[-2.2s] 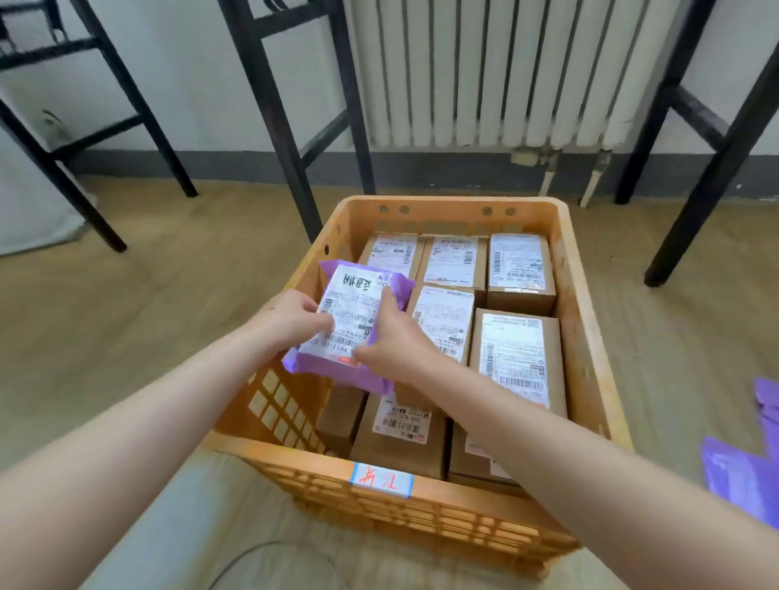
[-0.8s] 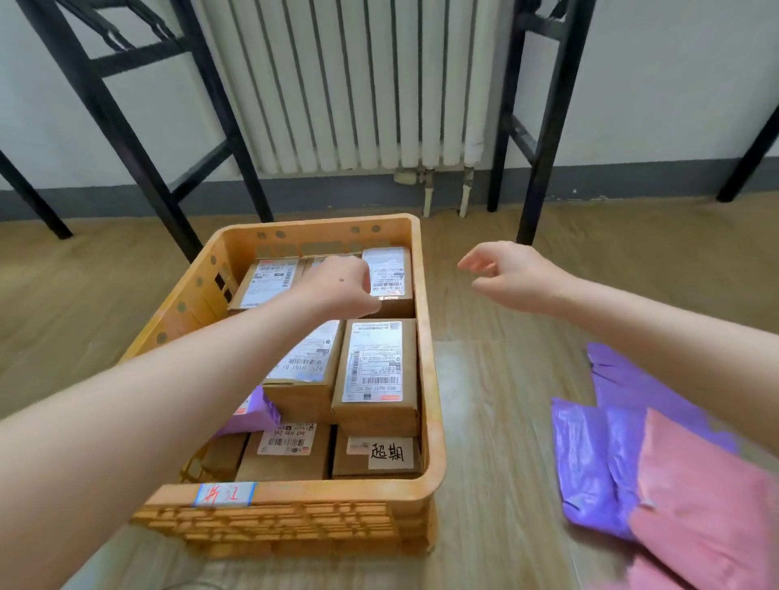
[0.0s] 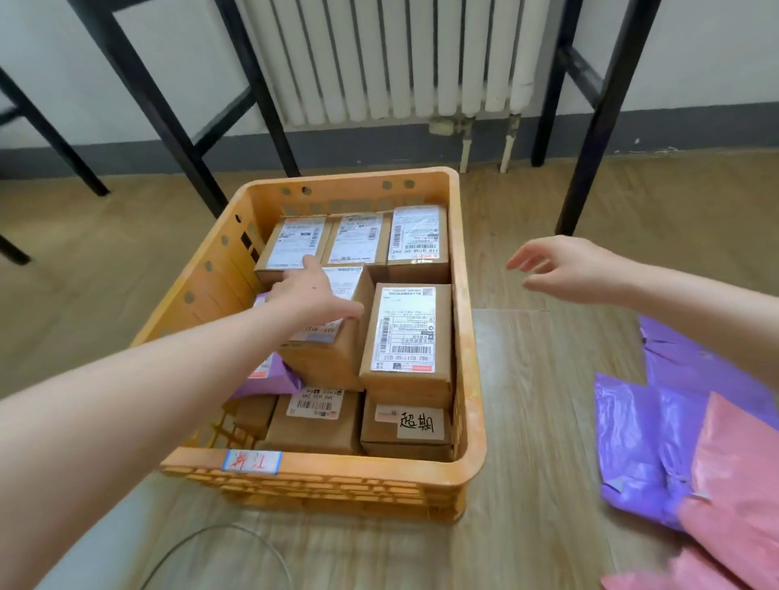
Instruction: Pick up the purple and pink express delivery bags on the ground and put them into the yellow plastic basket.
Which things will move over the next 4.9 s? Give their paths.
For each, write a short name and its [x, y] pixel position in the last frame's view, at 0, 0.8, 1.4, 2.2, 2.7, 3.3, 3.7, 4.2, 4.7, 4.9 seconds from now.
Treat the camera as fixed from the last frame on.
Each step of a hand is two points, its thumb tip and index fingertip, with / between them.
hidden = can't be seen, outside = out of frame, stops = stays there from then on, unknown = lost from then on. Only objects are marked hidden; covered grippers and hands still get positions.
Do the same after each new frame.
small purple delivery bag: [265, 367] [265, 367] [265, 367] [271, 349] [289, 338] [332, 335] stops
cardboard box with white label: [326, 322] [305, 313] [356, 388] [387, 417] stops
left hand: [362, 311]/[308, 254] [311, 330]/[319, 215] [357, 385]/[357, 340] [320, 328]/[294, 325] [306, 358]/[241, 315] [355, 288]/[349, 279] [517, 262]/[515, 264] [680, 382]/[682, 385] [670, 448]/[664, 444] [684, 457]/[675, 445]
right hand: [522, 280]/[506, 267] [350, 321]/[335, 221] [390, 417]/[390, 322] [386, 388]/[384, 350] [388, 351]/[371, 322] [417, 308]/[401, 283] [523, 306]/[504, 280] [698, 412]/[665, 382] outside/[768, 436] outside/[764, 445]

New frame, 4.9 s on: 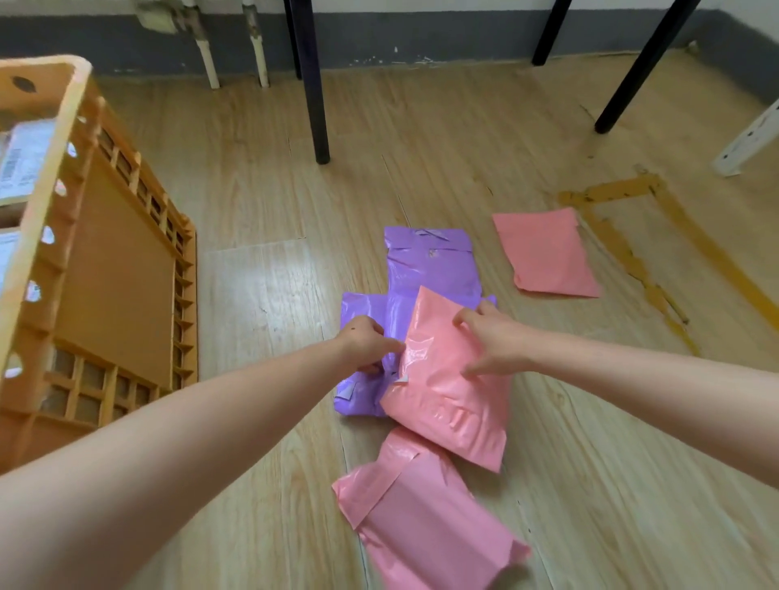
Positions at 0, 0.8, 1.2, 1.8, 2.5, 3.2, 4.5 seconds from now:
flat purple delivery bag: [398, 331] [292, 223] [74, 114] outside outside outside outside
left hand: [398, 350]/[383, 343] [292, 213]/[279, 220] outside outside outside outside [222, 208]/[218, 179]
right hand: [461, 375]/[457, 321] [267, 274]/[311, 225] [92, 146]/[117, 118] outside outside outside [237, 244]/[223, 229]

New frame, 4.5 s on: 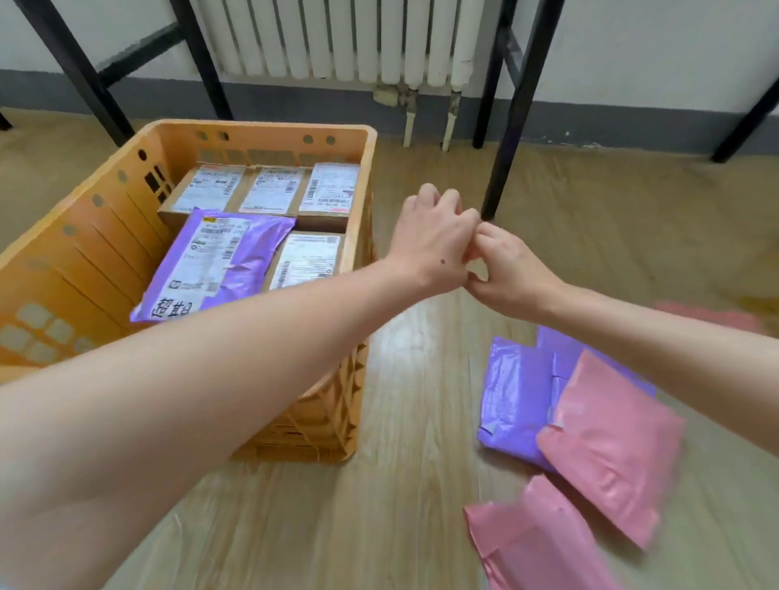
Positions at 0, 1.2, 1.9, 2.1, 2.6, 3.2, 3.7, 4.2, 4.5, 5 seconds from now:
pink delivery bag: [538, 544] [569, 573] [507, 349] [501, 289] [295, 201] [60, 253] [85, 265] [133, 274] [125, 272] [119, 281]
left hand: [469, 249]/[470, 228] [498, 462]/[486, 458] [464, 332]/[462, 342] [457, 275]/[448, 255] [252, 191]/[236, 174] outside/[11, 191] [75, 248]/[82, 222] [121, 290]/[130, 260] [159, 303]/[152, 232] [154, 270]/[172, 248]
right hand: [469, 278]/[461, 264] [548, 550]/[546, 492] [519, 351]/[515, 336] [516, 310]/[519, 299] [424, 247]/[379, 198] [236, 261]/[206, 251] [243, 272]/[222, 270] [242, 287]/[224, 272] [235, 297]/[232, 252] [229, 297]/[224, 253]

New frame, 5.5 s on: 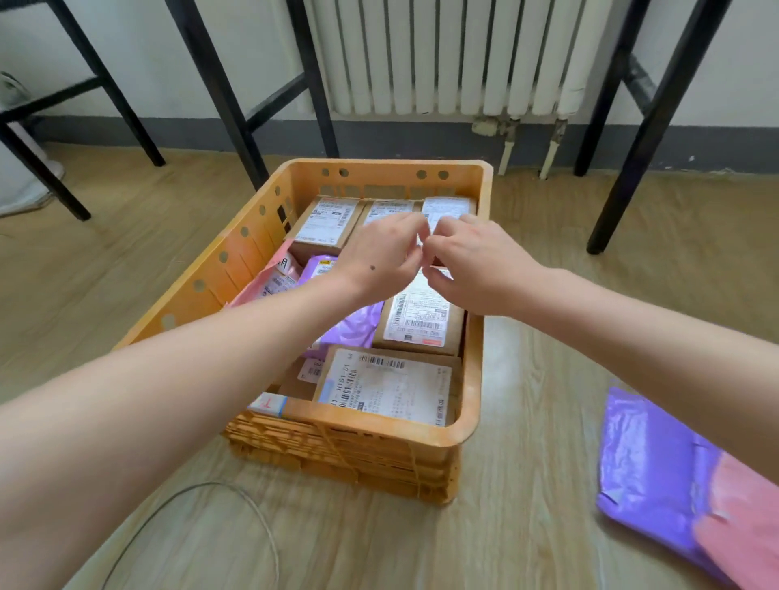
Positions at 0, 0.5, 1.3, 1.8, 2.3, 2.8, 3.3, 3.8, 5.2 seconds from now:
wide pink delivery bag: [745, 521] [745, 521] [745, 521] [775, 562] [757, 488] [690, 359] [610, 289] [493, 211] [345, 286]
left hand: [418, 245]/[420, 248] [633, 241]/[635, 247] [727, 393]/[736, 404] [688, 383]/[695, 392] [704, 385]/[709, 392] [654, 350]/[631, 361] [586, 295]/[576, 303] [445, 230]/[431, 207] [332, 300]/[318, 274]
right hand: [422, 260]/[424, 255] [613, 296]/[615, 292] outside/[715, 434] outside/[744, 470] outside/[754, 427] [756, 332]/[762, 330] [685, 268]/[698, 265] [552, 210]/[576, 188] [387, 297]/[369, 283]

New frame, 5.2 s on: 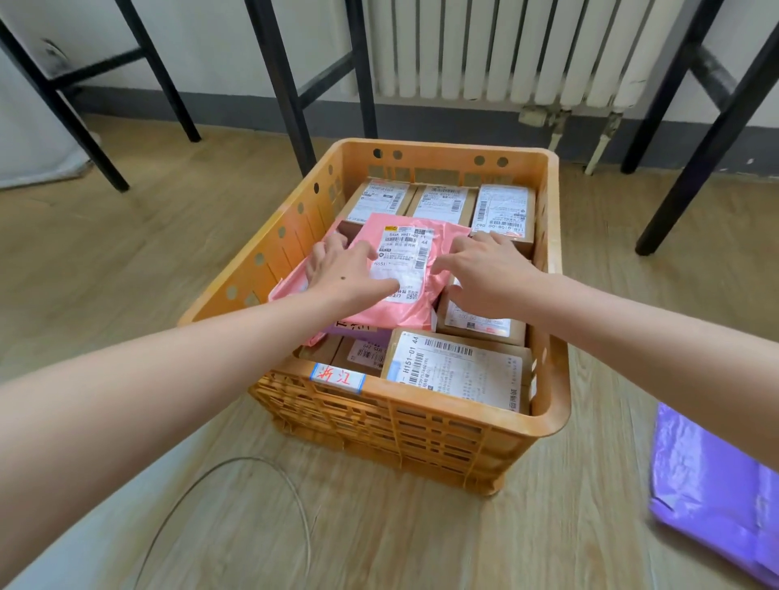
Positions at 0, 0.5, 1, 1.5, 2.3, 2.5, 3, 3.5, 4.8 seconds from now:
square purple delivery bag: [761, 499] [761, 499] [761, 499] [761, 499] outside outside outside [768, 312] [502, 162]
left hand: [393, 282]/[377, 256] [512, 247]/[504, 252] [712, 254]/[696, 263] outside outside/[773, 473] outside outside outside [464, 202]/[446, 188]
right hand: [450, 283]/[429, 267] [515, 245]/[500, 241] [697, 279]/[689, 265] outside outside outside outside outside [596, 166]/[594, 181]

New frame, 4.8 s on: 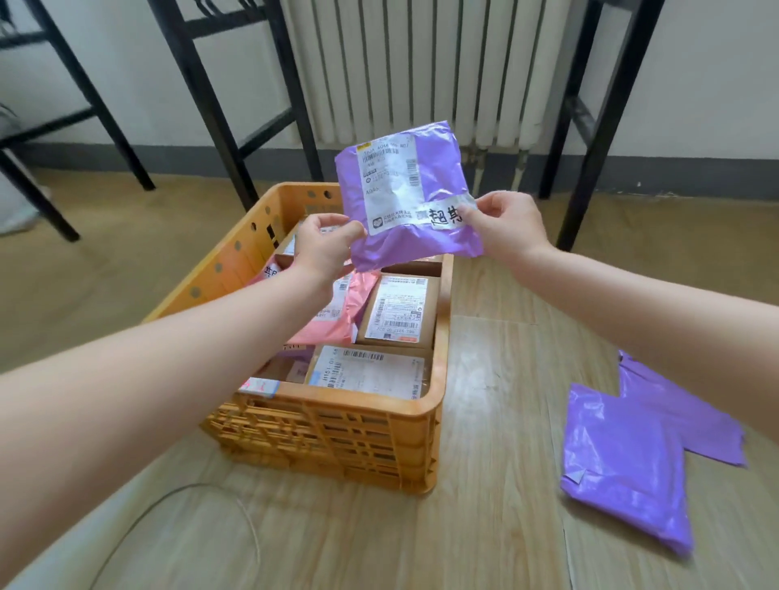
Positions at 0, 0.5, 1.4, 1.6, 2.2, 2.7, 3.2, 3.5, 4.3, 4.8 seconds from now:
square purple delivery bag: [405, 197] [343, 247] [318, 240] stops
plump purple delivery bag: [627, 466] [627, 466] [627, 466] [627, 466] [627, 466] [627, 466] [627, 466] [627, 466] [633, 470] [595, 416]
left hand: [362, 232]/[349, 221] [297, 258]/[283, 250] [299, 251]/[272, 254] [296, 254]/[258, 245] [392, 250]/[392, 251] [538, 275]/[535, 272] [585, 387]/[587, 394] [584, 423]/[589, 417] [579, 447]/[577, 450] [578, 381]/[569, 384]
right hand: [459, 198]/[464, 209] [379, 256]/[392, 271] [333, 276]/[338, 261] [334, 275]/[342, 266] [387, 255]/[384, 247] [532, 279]/[536, 277] [595, 417]/[585, 404] [610, 436]/[597, 414] [603, 430]/[587, 416] [568, 399]/[596, 378]

